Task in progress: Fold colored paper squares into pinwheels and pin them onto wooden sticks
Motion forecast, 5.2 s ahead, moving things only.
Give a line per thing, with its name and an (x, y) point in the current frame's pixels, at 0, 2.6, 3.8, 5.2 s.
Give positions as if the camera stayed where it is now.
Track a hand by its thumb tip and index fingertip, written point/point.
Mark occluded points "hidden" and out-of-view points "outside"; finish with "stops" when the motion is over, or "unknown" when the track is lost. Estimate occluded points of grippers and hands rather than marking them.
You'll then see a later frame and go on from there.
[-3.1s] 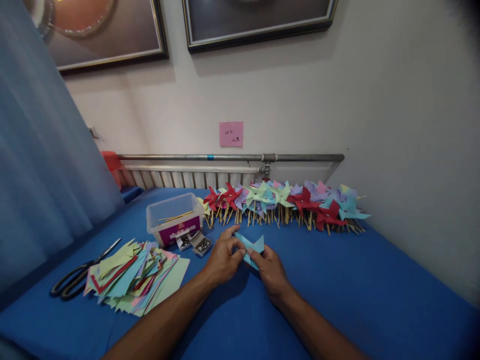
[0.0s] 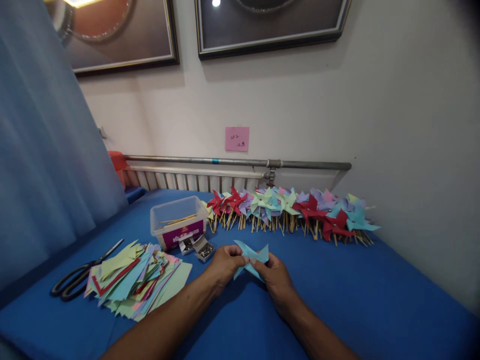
light blue paper pinwheel: (251, 259) (252, 260) (262, 252) (259, 257)
thin wooden stick: hidden hidden (240, 247) (244, 257)
left hand: (252, 259)/(244, 260) (184, 208)/(180, 210) (245, 244)/(242, 247) (246, 260)/(251, 263)
right hand: (249, 256)/(250, 257) (252, 258)/(253, 257) (262, 250)/(263, 248) (257, 254)/(258, 254)

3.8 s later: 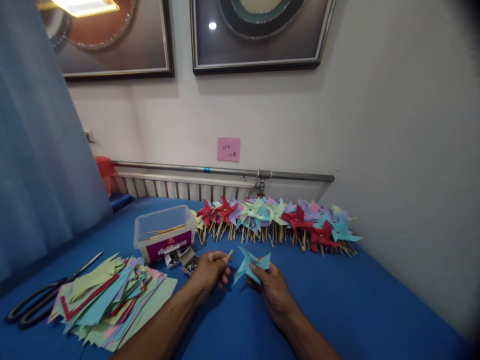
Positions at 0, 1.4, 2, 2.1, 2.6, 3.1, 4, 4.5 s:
thin wooden stick: (228, 258) (232, 269) (234, 269) stops
left hand: (233, 255)/(230, 259) (234, 272)/(238, 275) stops

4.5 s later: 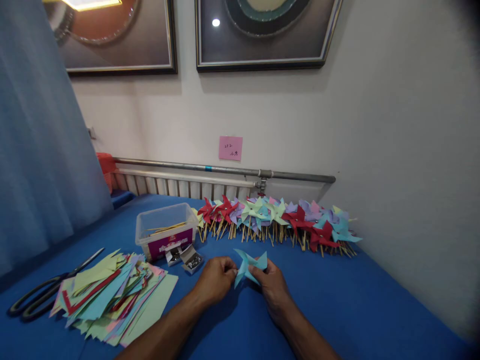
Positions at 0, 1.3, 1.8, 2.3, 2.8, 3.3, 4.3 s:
light blue paper pinwheel: (248, 266) (258, 258) (257, 256) (246, 245) (230, 213) (233, 212) (236, 216)
thin wooden stick: (235, 271) (240, 277) (238, 276) (233, 265) (223, 229) (228, 229) (233, 233)
left hand: (235, 272)/(237, 276) (231, 281)/(236, 286) (230, 279)/(234, 284) (226, 270)/(229, 273) (224, 237)/(226, 240) (229, 235)/(229, 237) (249, 252)/(246, 258)
right hand: (248, 263)/(251, 262) (259, 257)/(261, 255) (258, 253)/(258, 252) (272, 248)/(268, 254) (268, 250)/(265, 257) (267, 251)/(263, 257) unknown

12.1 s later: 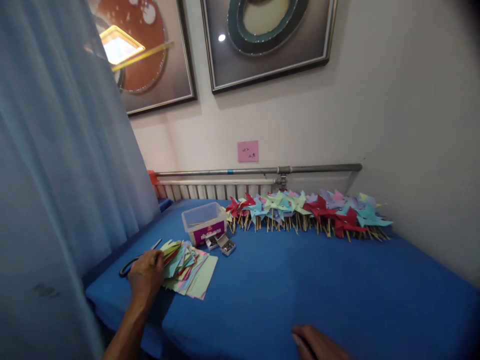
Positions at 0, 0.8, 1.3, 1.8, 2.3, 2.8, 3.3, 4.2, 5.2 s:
pale yellow-green paper square: hidden (267, 236) (269, 249) (265, 247) (271, 246) (273, 249) stops
left hand: (159, 253)/(162, 254) (260, 233)/(254, 235) (264, 240)/(259, 244) (260, 238)/(257, 241) (260, 231)/(260, 238) (268, 240)/(262, 243) (264, 239)/(258, 240) (264, 248)/(273, 250) (270, 249)/(262, 251)

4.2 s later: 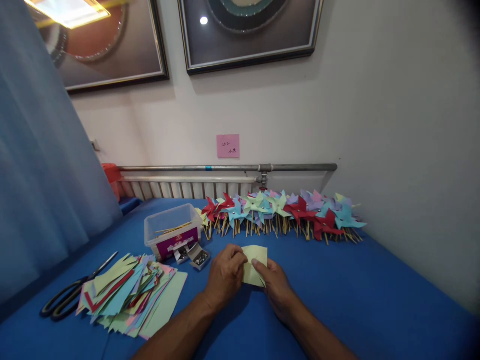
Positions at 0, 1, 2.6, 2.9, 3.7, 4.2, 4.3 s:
pale yellow-green paper square: (253, 265) (250, 265) (250, 273) (249, 274) (248, 273) (250, 276) (250, 277)
left hand: (241, 262)/(252, 264) (249, 263)/(239, 264) (249, 266)/(241, 266) (252, 265)/(245, 265) (247, 267)/(241, 266) (249, 271)/(242, 270) (247, 272)/(242, 270)
right hand: (251, 257)/(246, 257) (248, 259)/(244, 257) (256, 252)/(251, 253) (251, 259)/(250, 246) (246, 262)/(242, 260) stops

